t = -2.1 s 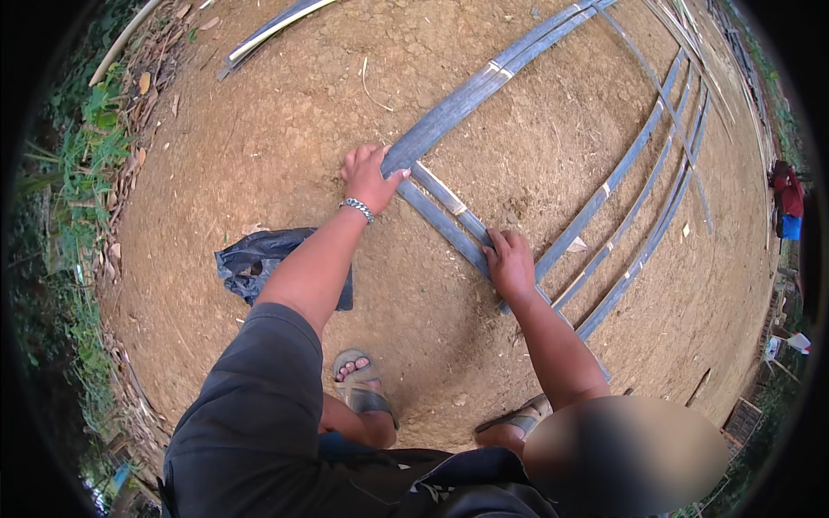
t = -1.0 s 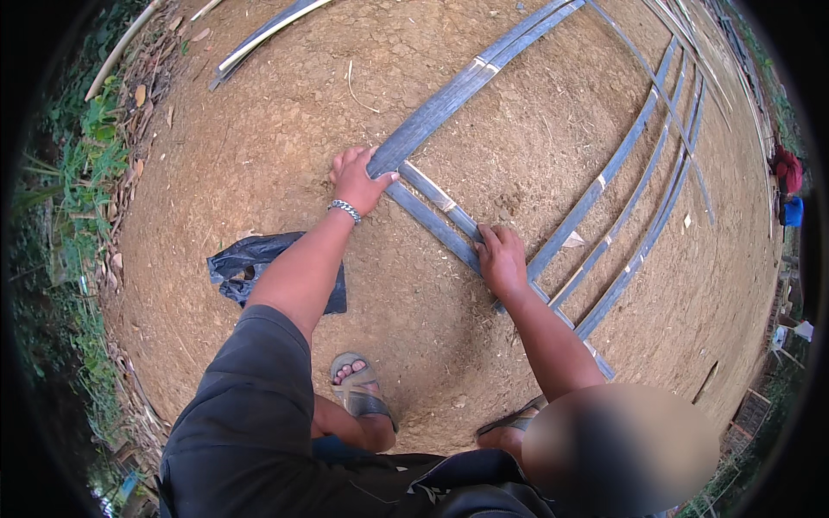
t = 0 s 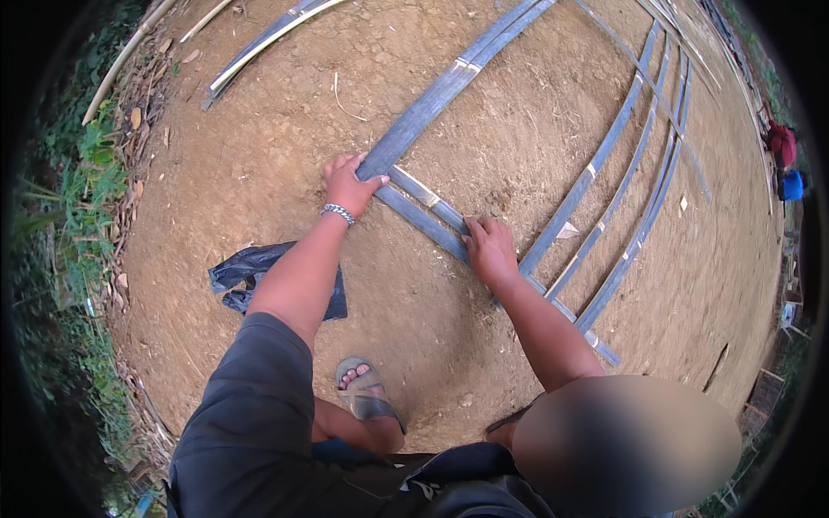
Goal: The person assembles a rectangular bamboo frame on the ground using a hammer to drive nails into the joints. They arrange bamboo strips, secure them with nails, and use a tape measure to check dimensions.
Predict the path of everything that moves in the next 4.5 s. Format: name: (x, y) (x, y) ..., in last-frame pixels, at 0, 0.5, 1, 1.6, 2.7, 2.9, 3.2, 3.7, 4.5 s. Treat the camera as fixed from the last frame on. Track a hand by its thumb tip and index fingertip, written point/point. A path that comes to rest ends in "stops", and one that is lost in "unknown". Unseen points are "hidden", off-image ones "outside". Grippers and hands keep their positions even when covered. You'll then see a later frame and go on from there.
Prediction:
short bamboo strip: (453, 219) (461, 218) (461, 222) (482, 234) (484, 258) (484, 258) (481, 259) (489, 268) (497, 261)
left hand: (386, 182)/(363, 157) (389, 183)/(365, 158) (389, 183)/(368, 159) (378, 169)/(362, 157) (359, 161)/(354, 153) (357, 161)/(352, 151) (355, 158)/(347, 149) (352, 156)/(343, 148) (391, 198)/(373, 161)
right hand: (469, 238)/(468, 219) (470, 238)/(470, 218) (470, 238)/(469, 219) (479, 256)/(483, 226) (441, 223)/(440, 207) (440, 223)/(439, 205) (442, 229)/(446, 209) (590, 335)/(600, 336) (499, 270)/(527, 246)

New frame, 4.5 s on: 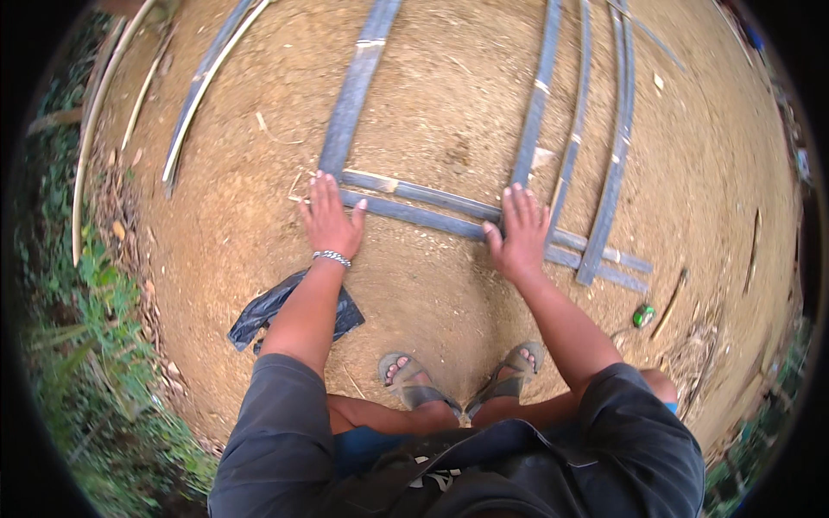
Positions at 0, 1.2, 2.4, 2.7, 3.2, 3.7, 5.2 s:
wooden-handled hatchet hammer: (671, 302) (671, 302) (671, 302) (671, 302) (668, 306) (683, 296) (399, 292)
black plastic bag: (275, 311) (275, 311) (250, 279) (240, 267) (227, 257) (248, 262) (254, 247)
left hand: (359, 200)/(328, 175) (293, 335)/(283, 326) (209, 281)/(208, 279) (198, 270)/(196, 264) (184, 267)/(184, 263) (210, 293)/(213, 301) (230, 251)/(227, 251)
right hand: (489, 224)/(506, 189) (464, 314)/(454, 277) (639, 304)/(651, 287) (622, 342)/(630, 342) (651, 330)/(663, 329) (658, 308)/(657, 310) (413, 334)/(428, 316)

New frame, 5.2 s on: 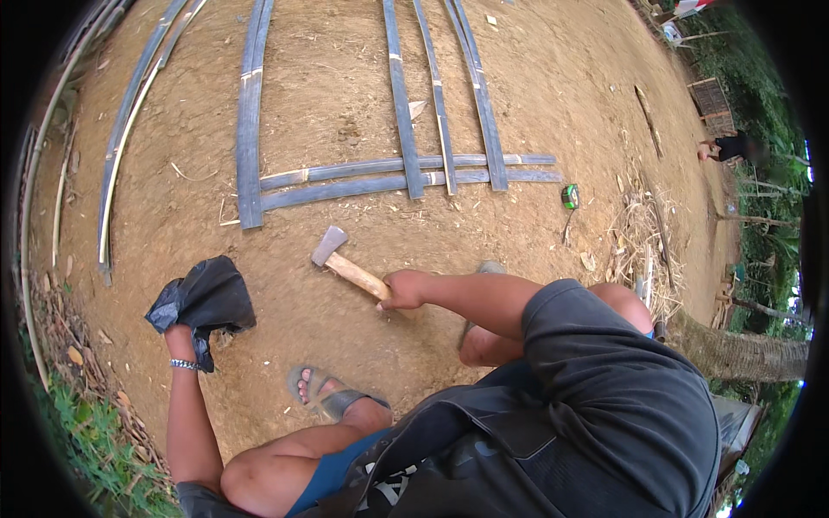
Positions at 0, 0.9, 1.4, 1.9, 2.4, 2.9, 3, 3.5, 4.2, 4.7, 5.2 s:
wooden-handled hatchet hammer: (352, 271) (359, 278) (357, 280) (358, 280) (343, 279) (344, 278) (347, 278) (421, 206) (582, 180) (587, 181) (580, 182)
left hand: (186, 313)/(184, 315) (166, 327)/(167, 326) (152, 324)/(152, 324) (178, 260)/(177, 259) (255, 197)/(253, 199) (262, 198)/(259, 200) (261, 197)/(259, 199) (251, 203)/(249, 204) (230, 212)/(226, 217) stops
right hand: (384, 310)/(390, 291) (372, 313)/(386, 297) (374, 312)/(391, 297) (378, 310)/(395, 294) (386, 313)/(404, 301) (395, 313)/(409, 299) (398, 311)/(404, 299) (433, 262)/(448, 256) (579, 207)/(586, 197) stops

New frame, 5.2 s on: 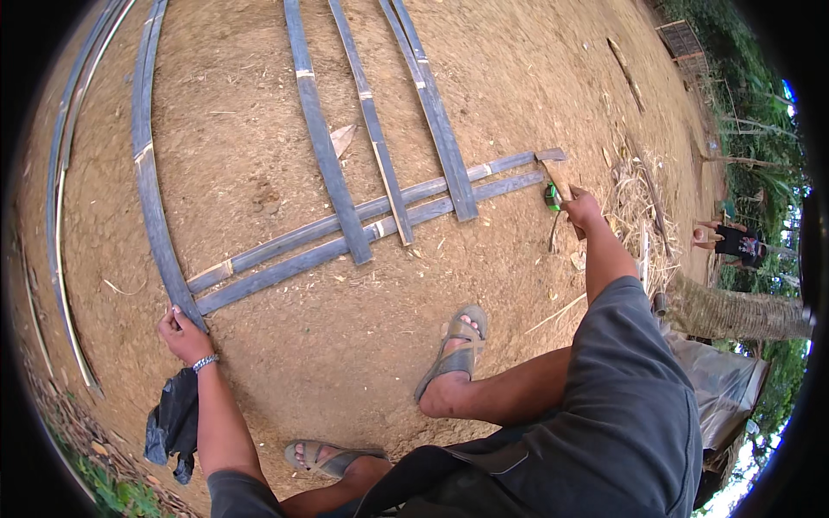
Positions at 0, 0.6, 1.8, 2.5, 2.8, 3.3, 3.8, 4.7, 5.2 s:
wooden-handled hatchet hammer: (560, 181) (570, 175) (321, 312) (314, 323) (307, 326) (206, 290) (203, 287) (206, 279) (208, 270)
small metal nail: hidden hidden (185, 299) (191, 276) stops
left hand: (175, 309)/(174, 312) (182, 304)/(182, 307) (180, 307)/(178, 308) (186, 285)/(186, 284) (186, 285)/(184, 285) (187, 287)/(183, 285) (190, 288)/(185, 285) (188, 288)/(185, 286) (189, 294)/(183, 289)
right hand: (562, 204)/(567, 187) (567, 198)/(571, 182) (348, 348)/(344, 318) (335, 358)/(336, 330) (330, 362)/(332, 337) (257, 311)/(218, 285) (255, 307)/(213, 284) (254, 307)/(210, 284) (259, 293)/(221, 266)

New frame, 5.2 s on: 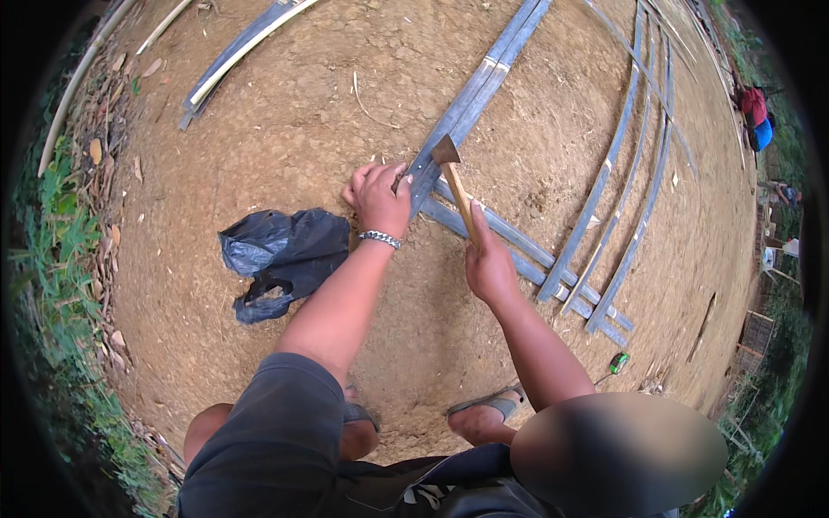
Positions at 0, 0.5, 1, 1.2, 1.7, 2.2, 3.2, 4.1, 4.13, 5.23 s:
wooden-handled hatchet hammer: (457, 189) (454, 190) (450, 201) (487, 199) (446, 199) (484, 209) (464, 314) (452, 311) stops
black plastic bag: (285, 259) (285, 259) (285, 259) (285, 259) (285, 259) (285, 259) (285, 259) (285, 259) (298, 258) (285, 236)
left hand: (406, 178)/(405, 169) (405, 184)/(402, 175) (405, 185)/(403, 177) (404, 184)/(403, 176) (405, 185)/(402, 176) (406, 183)/(403, 176) (401, 269)/(399, 246) (276, 275)/(262, 255) (279, 282)/(261, 261) (275, 246)/(279, 221)
right hand: (473, 247)/(475, 202) (468, 249)/(472, 202) (466, 252)/(476, 212) (473, 245)/(490, 211) (464, 249)/(463, 213) (469, 244)/(474, 205) (469, 353)/(478, 330) (445, 350)/(455, 337) stops

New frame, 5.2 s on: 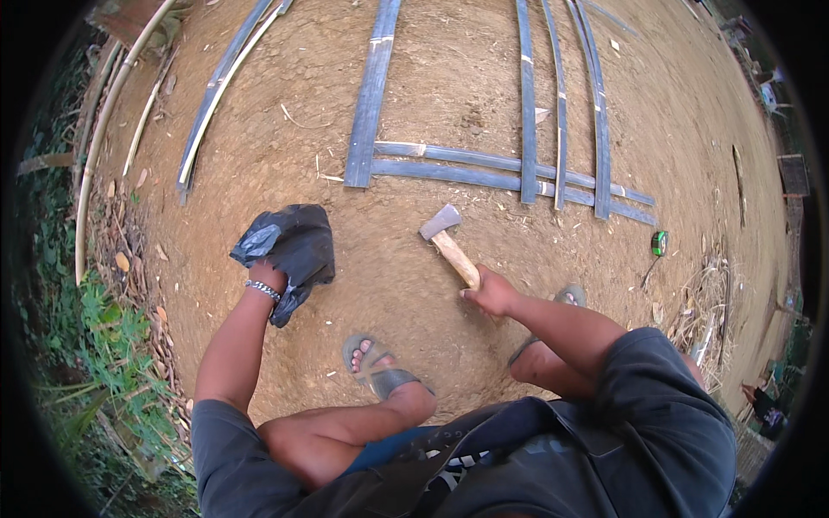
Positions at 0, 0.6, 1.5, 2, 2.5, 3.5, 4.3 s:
wooden-handled hatchet hammer: (453, 253) (449, 260) (454, 273) (452, 276) (443, 229) (424, 205) (432, 228)
left hand: (285, 264)/(283, 244) (205, 251)/(198, 224) (365, 162)/(363, 163) (364, 149)/(360, 149) stops
right hand: (460, 293)/(469, 280) (447, 287)/(454, 280) (452, 303)/(452, 293) (451, 308)/(451, 299) (453, 265)/(459, 245) (432, 244)/(437, 221) (444, 265)/(447, 242)

